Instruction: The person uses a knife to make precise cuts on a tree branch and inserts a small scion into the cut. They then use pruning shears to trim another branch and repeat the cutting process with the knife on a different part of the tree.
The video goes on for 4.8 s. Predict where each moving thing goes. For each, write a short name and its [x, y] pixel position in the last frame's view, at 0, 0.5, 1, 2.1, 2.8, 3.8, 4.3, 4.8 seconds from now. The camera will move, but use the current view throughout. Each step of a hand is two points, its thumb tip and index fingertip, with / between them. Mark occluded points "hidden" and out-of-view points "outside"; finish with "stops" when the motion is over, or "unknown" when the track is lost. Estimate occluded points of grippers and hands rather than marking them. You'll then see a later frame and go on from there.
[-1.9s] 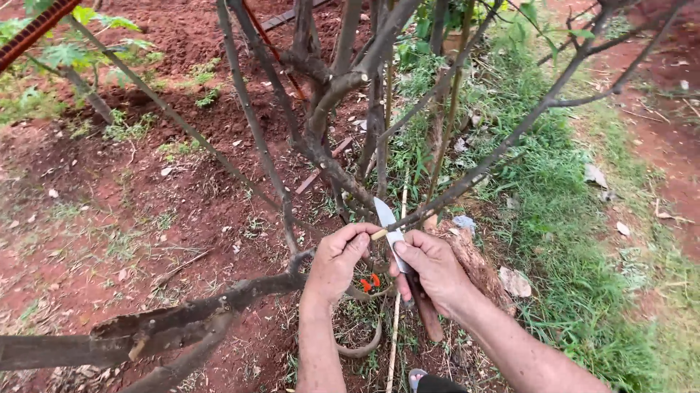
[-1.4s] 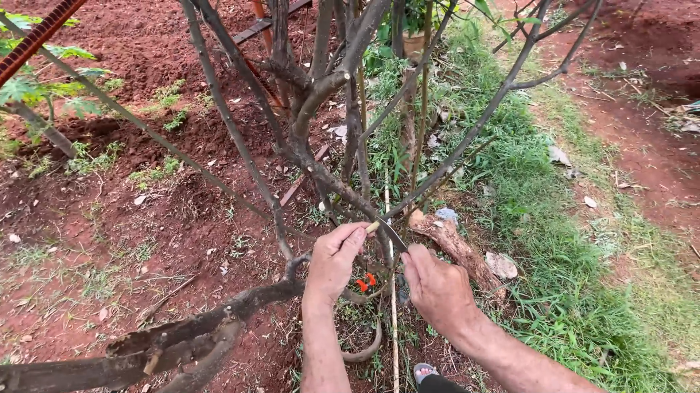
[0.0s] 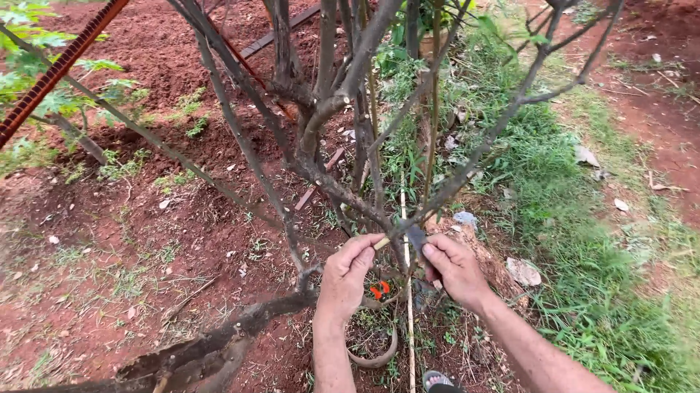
wooden-handled knife: [429, 258] [400, 210] [384, 209] [378, 215] [395, 218] [386, 221] [386, 233] [392, 235]
left hand: [372, 255]/[383, 238] [378, 244]/[386, 233] [378, 240]/[386, 233] [380, 242]/[384, 231] [372, 243]/[368, 236] [376, 243]/[369, 234] stops
right hand: [428, 251]/[420, 258] [389, 217]/[378, 219] [383, 221]/[372, 220] [382, 224]/[369, 226] [385, 224]/[377, 224] [371, 228]/[363, 227] [371, 232]/[364, 230] [378, 231]/[373, 233]

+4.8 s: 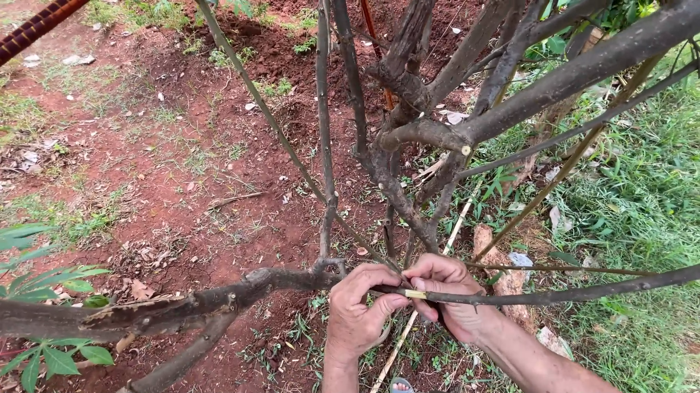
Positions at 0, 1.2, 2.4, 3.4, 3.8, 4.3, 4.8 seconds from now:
wooden-handled knife: [429, 297] [441, 306] [417, 362] [386, 352] [370, 355] [361, 360] [363, 368]
left hand: [407, 297]/[399, 283] [402, 296]/[414, 265] [399, 295]/[410, 269] [399, 302]/[417, 284] [392, 292]/[406, 275] [396, 292]/[413, 289] [400, 295]/[419, 287]
right hand: [415, 284]/[409, 281] [429, 286]/[423, 288] [414, 298]/[413, 303] [410, 311]/[408, 310] [404, 310]/[403, 311] [397, 310]/[392, 309] [396, 307]/[392, 308]

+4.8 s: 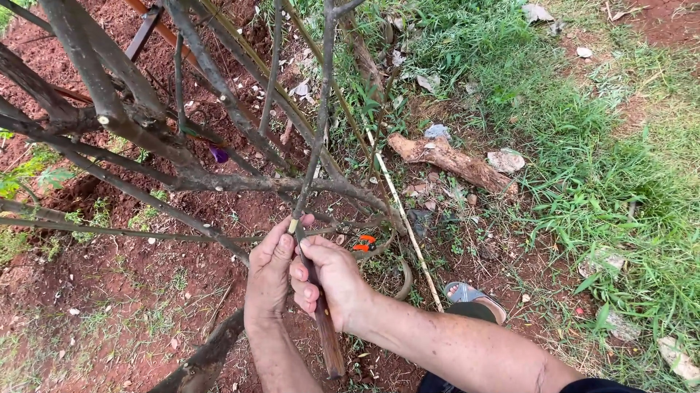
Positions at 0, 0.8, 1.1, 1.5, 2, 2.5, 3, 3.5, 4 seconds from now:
wooden-handled knife: [318, 301] [334, 294] [339, 290] [345, 278] [360, 257] [357, 234] [329, 216] [323, 211] [322, 208]
left hand: [290, 235]/[305, 217] [296, 238]/[296, 206] [296, 238]/[297, 203] [294, 241]/[298, 214] [307, 217]/[301, 205] [304, 226]/[298, 211] [303, 228]/[299, 218] stops
right hand: [301, 245]/[295, 249] [307, 238]/[303, 244] [309, 233]/[306, 240] [326, 233]/[323, 237] [350, 222]/[344, 228] [345, 234]/[342, 225] [315, 218]/[309, 206] [308, 225]/[300, 210] [309, 218]/[300, 210]

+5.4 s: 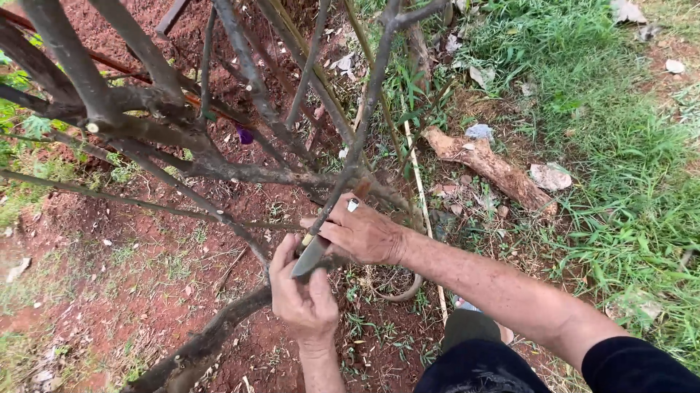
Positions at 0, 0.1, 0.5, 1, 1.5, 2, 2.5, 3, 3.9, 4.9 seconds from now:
wooden-handled knife: [330, 229] [329, 229] [327, 219] [327, 211] [326, 215] [326, 215] [329, 220] [377, 255] [356, 291] [343, 298]
left hand: [310, 270]/[305, 257] [308, 266]/[304, 250] [313, 258]/[309, 249] [316, 255]/[306, 245] [315, 253]/[307, 245] [316, 255]/[308, 250] [313, 254]/[311, 249] [327, 248]/[296, 229] [292, 242]/[305, 231] [291, 245]/[303, 232]
right hand: [322, 247]/[306, 222] [320, 262]/[306, 224] [323, 236]/[313, 236] [322, 229]/[321, 234] [322, 232]/[311, 234] [322, 229]/[314, 231] [324, 231]/[319, 234] [368, 252]/[365, 265] [339, 254]/[332, 264] [323, 253]/[321, 261]

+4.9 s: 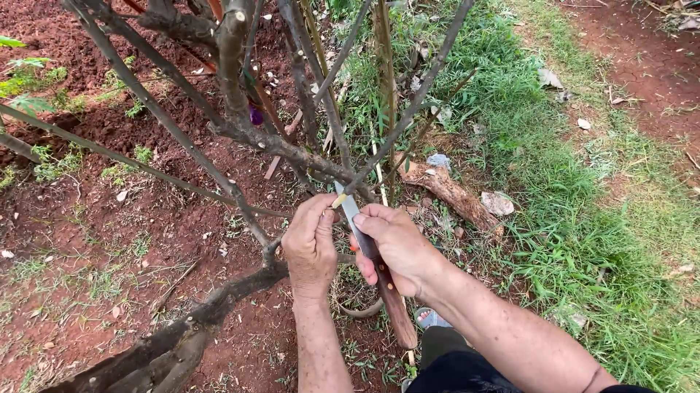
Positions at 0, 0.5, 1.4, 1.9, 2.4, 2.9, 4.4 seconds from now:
wooden-handled knife: [373, 262] [386, 249] [386, 252] [380, 210] [348, 175] [335, 174] [348, 178]
left hand: [326, 207]/[337, 197] [326, 209]/[339, 198] [328, 211]/[342, 200] [331, 210]/[335, 202] [337, 210]/[330, 203] [335, 206]/[329, 203] [343, 202]/[334, 197]
right hand: [355, 218]/[351, 226] [369, 211]/[364, 221] [368, 210]/[360, 222] [366, 185]/[359, 196] [331, 187]/[319, 189] [328, 187]/[317, 188] [335, 189]/[325, 190]

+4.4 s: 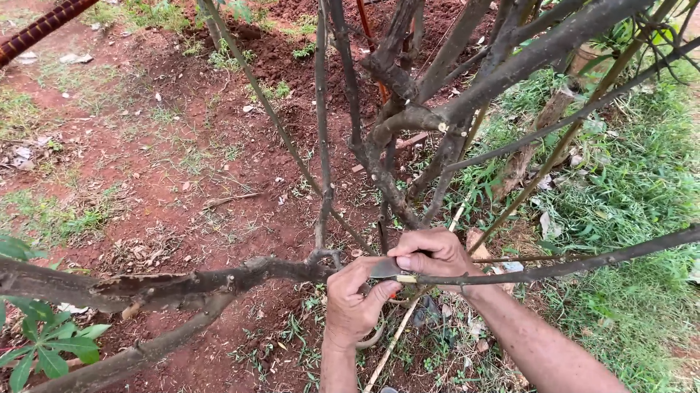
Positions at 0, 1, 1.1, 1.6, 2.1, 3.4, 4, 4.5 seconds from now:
wooden-handled knife: [418, 263] [429, 271] [430, 275] [422, 295] [413, 313] [402, 356] [409, 358] [408, 362]
right hand: [400, 263]/[391, 257] [412, 266]/[404, 261] [412, 267]/[406, 265] [410, 273]/[407, 277] [405, 280]/[402, 283] [408, 295]/[400, 297] [411, 299]/[406, 304] [411, 300]/[405, 305]

